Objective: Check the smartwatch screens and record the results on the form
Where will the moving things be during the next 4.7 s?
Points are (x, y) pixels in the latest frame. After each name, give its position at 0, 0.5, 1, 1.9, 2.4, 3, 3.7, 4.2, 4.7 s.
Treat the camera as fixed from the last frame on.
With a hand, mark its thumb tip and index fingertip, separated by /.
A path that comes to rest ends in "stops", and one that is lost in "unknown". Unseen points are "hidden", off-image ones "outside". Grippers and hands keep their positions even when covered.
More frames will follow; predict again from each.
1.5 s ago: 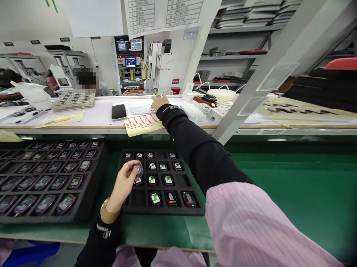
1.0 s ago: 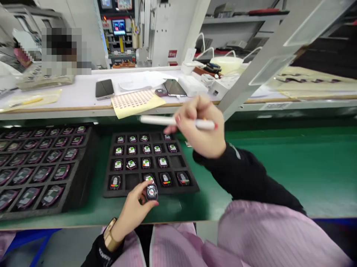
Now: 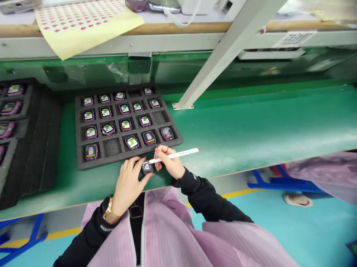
white pen with red end: (174, 156) (176, 160) (176, 169) (169, 176) (170, 175) (174, 174) (179, 169) (181, 161) (175, 157)
left hand: (150, 173)/(146, 158) (148, 173)/(146, 157) (141, 167)/(142, 156) (146, 170)/(145, 158) (148, 174)/(151, 164) (156, 183)/(154, 163) (158, 185)/(155, 163) (149, 176)/(148, 158) (150, 170)/(147, 158)
right hand: (154, 150)/(158, 159) (157, 150)/(148, 158) (148, 162)/(152, 160) (152, 161)/(151, 162) (155, 158)/(154, 159) (157, 157)/(156, 158) (160, 153)/(153, 145) (155, 156)/(160, 159) (148, 156)/(160, 165)

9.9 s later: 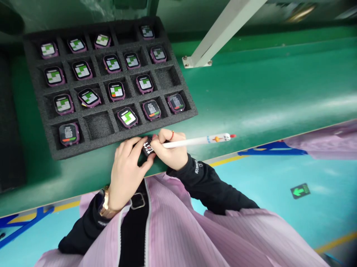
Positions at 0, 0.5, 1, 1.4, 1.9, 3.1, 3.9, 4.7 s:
purple smartwatch body: (148, 148) (148, 147) (148, 147) (148, 147) (148, 148) (147, 142) (141, 148) (142, 150)
white pen with red end: (193, 142) (192, 141) (194, 142) (195, 142) (199, 170) (174, 166) (177, 164) (181, 165)
left hand: (150, 153)/(147, 138) (150, 153)/(147, 139) (150, 153)/(147, 138) (150, 153)/(148, 139) (151, 155)/(145, 133) (142, 159)/(137, 130) (146, 163)/(134, 135) (142, 161)/(142, 143)
right hand: (155, 138)/(170, 148) (155, 139)/(170, 148) (156, 140)/(171, 148) (156, 140)/(171, 148) (177, 133)/(164, 140) (146, 157)/(148, 142) (149, 143)/(158, 138) (155, 139)/(165, 138)

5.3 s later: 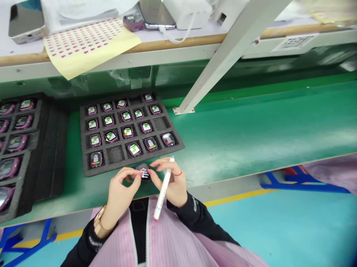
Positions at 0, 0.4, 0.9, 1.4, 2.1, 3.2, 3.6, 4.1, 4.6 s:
white pen with red end: (163, 189) (162, 189) (164, 191) (160, 189) (153, 194) (151, 193) (154, 194) (155, 197) (159, 192)
clear screen protector film: (144, 171) (143, 170) (141, 169) (136, 163) (136, 165) (134, 166) stops
small red-bordered label sticker: (144, 171) (143, 170) (141, 169) (137, 165) (137, 166) (134, 166) (134, 168) stops
left hand: (140, 175)/(141, 176) (138, 173)/(140, 175) (141, 171)/(139, 173) (134, 168)/(135, 170) (132, 170)/(134, 171) (131, 171)/(135, 171) (132, 173)/(135, 173) (129, 173)/(132, 174) (132, 173)/(133, 174)
right hand: (150, 170)/(157, 172) (148, 170)/(153, 172) (145, 169)/(155, 169) (145, 166)/(153, 172) (141, 169)/(146, 180) (140, 169)/(145, 181) (143, 170)/(147, 181) (141, 171)/(150, 182) (143, 168)/(154, 172)

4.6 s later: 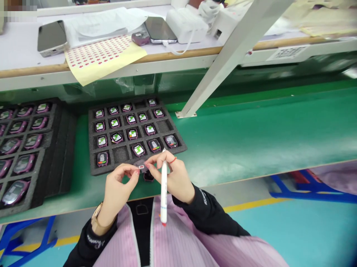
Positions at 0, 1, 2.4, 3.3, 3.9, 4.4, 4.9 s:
white pen with red end: (164, 188) (156, 187) (158, 187) (160, 189) (178, 186) (163, 194) (168, 200)
clear screen protector film: (141, 166) (140, 166) (141, 169) (142, 169) (138, 167) (136, 173) (138, 175)
small red-bordered label sticker: (141, 167) hidden hidden hidden (157, 164) (150, 173) (151, 173)
left hand: (138, 171)/(138, 171) (138, 168)/(139, 170) (140, 171)/(142, 173) (140, 171)/(142, 173) (135, 173)/(136, 175) (132, 177)/(133, 179) (132, 178)/(133, 181)
right hand: (148, 165)/(159, 169) (145, 166)/(152, 177) (145, 167)/(153, 174) (147, 168)/(155, 175) (158, 164)/(171, 170) (154, 176)/(154, 183) (161, 180)/(161, 187)

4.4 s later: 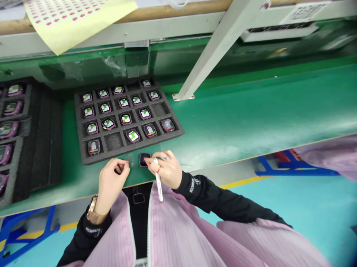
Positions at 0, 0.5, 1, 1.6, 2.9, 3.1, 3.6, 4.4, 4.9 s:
white pen with red end: (158, 179) (164, 185) (161, 188) (175, 175) (161, 169) (155, 169) (157, 168) (158, 172) (164, 165)
clear screen protector film: (131, 160) (132, 162) (131, 162) (149, 160) (146, 162) (146, 161) (146, 161) (147, 156) (151, 150)
left hand: (126, 164)/(128, 166) (126, 166)/(128, 168) (126, 166)/(128, 168) (146, 162)/(147, 161) (147, 168)/(145, 154) (146, 168)/(145, 154) (149, 168)/(145, 153) (147, 166)/(145, 151) (148, 165)/(145, 148)
right hand: (149, 161)/(150, 169) (156, 166)/(157, 172) (154, 169)/(151, 173) (152, 156)/(167, 158) (147, 158)/(155, 156) (148, 158)/(154, 156) (148, 156)/(157, 158) (146, 159)/(153, 153) (152, 150)/(160, 149)

